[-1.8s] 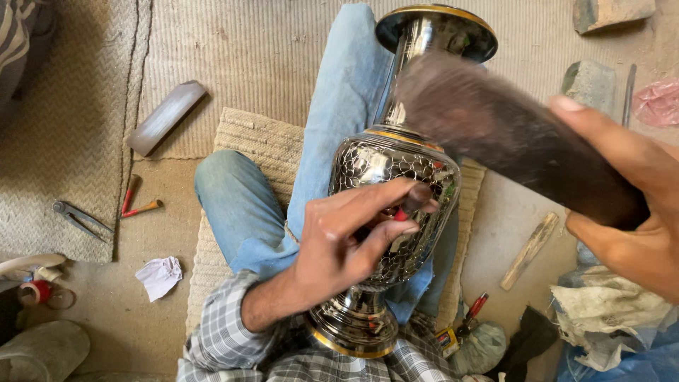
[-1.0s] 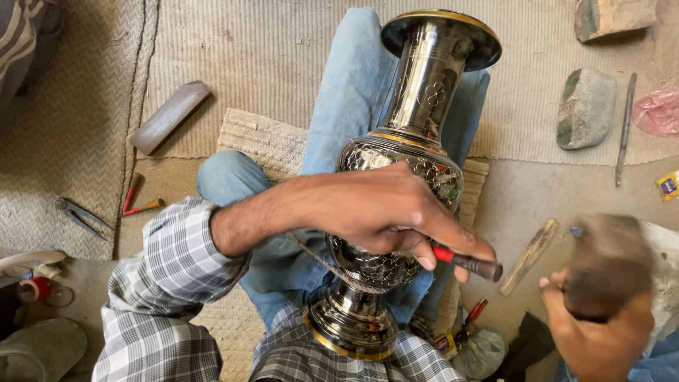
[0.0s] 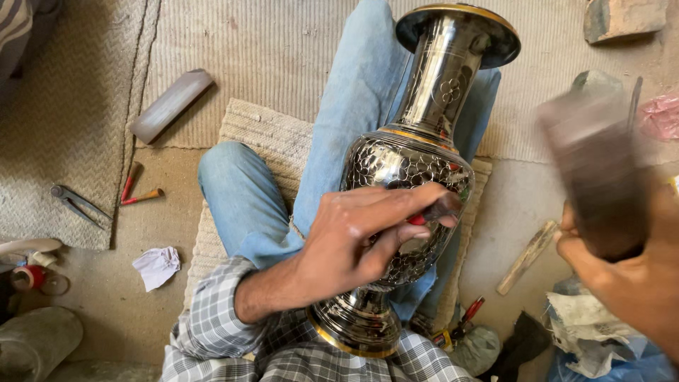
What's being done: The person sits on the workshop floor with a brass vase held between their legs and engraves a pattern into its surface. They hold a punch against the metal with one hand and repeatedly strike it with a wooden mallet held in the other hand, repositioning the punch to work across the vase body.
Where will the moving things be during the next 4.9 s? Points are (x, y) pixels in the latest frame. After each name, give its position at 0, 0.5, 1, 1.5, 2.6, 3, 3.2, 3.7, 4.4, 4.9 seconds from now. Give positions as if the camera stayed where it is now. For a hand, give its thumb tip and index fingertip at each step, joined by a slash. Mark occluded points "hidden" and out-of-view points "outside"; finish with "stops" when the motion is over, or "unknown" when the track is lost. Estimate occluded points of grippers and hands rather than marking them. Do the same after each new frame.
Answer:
dark wooden mallet: (596, 175) (467, 176) (659, 211) (589, 333) (606, 344) (606, 370) (599, 368) (596, 341) (575, 356) (553, 308)
metal punch with red band: (433, 211) (384, 219) (382, 180) (467, 263) (468, 268) (455, 284) (454, 281) (481, 234) (463, 273) (463, 267)
left hand: (418, 226)/(443, 190) (396, 222)/(385, 198) (398, 198)/(388, 157) (433, 273)/(497, 262) (435, 279)/(507, 276) (422, 278)/(490, 289) (422, 279)/(487, 286) (450, 257)/(509, 226) (426, 265)/(496, 277) (428, 271)/(498, 268)
right hand: (568, 236)/(580, 201) (564, 184)/(487, 133) (571, 297)/(567, 220) (493, 327)/(511, 329) (522, 327)/(551, 322) (527, 330)/(551, 328) (524, 335)/(532, 304) (518, 320)/(606, 321) (525, 325)/(555, 328) (514, 312)/(540, 315)

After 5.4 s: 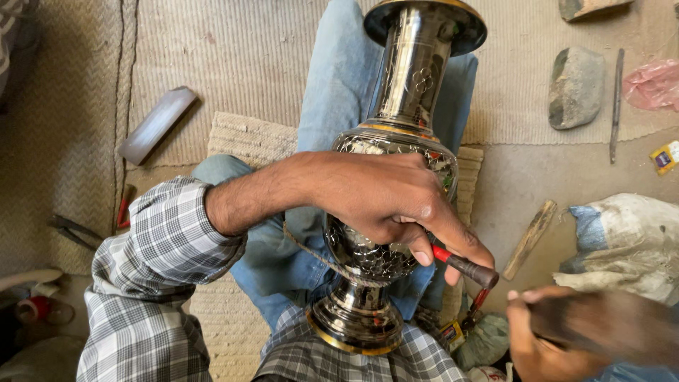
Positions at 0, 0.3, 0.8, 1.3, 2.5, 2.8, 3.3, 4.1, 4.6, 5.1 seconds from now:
dark wooden mallet: (605, 325) (553, 287) (540, 262) (528, 237) (546, 313) (541, 314) (556, 273) (624, 231) (611, 214) (568, 121)
metal punch with red band: (463, 265) (471, 246) (459, 235) (453, 229) hidden hidden (338, 230) (450, 179) (462, 199) (420, 161)
left hand: (428, 263)/(497, 268) (454, 256)/(524, 244) (437, 248)/(487, 217) (419, 235)/(474, 212) outside outside (352, 240)/(358, 230) (433, 206)/(479, 152) (442, 211)/(499, 175) (413, 186)/(424, 124)
right hand: (519, 293)/(545, 296) (514, 289)/(595, 288) (498, 274)/(561, 262) (517, 267)/(568, 235) (451, 280)/(556, 266) (431, 270)/(526, 262) (440, 268)/(487, 231) (546, 255)/(592, 227) (587, 247)/(619, 215) (597, 187)/(600, 116)

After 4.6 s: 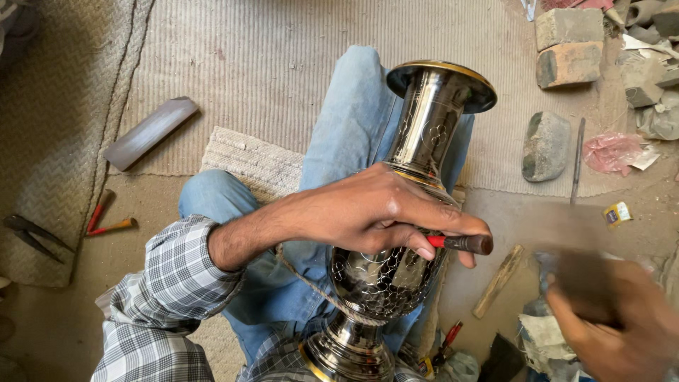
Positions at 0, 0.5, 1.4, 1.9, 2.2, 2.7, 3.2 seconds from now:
dark wooden mallet: (578, 265) (546, 178) (504, 159) (526, 199) (602, 203) (559, 300) (619, 217)
metal punch with red band: (458, 243) (424, 204) (388, 198) (419, 212) (454, 223) (467, 272) (451, 233)
left hand: (437, 252)/(495, 225) (413, 226)/(433, 172) (407, 218)/(385, 176) (427, 231)/(437, 176) (435, 247)/(466, 203) (435, 276)/(501, 259) (428, 245)/(468, 213)
right hand: (556, 294)/(585, 267) (568, 240)/(575, 178) (574, 200)/(531, 133) (584, 242)/(588, 188) (570, 270)/(614, 203) (543, 307)/(569, 287) (552, 274)/(575, 237)

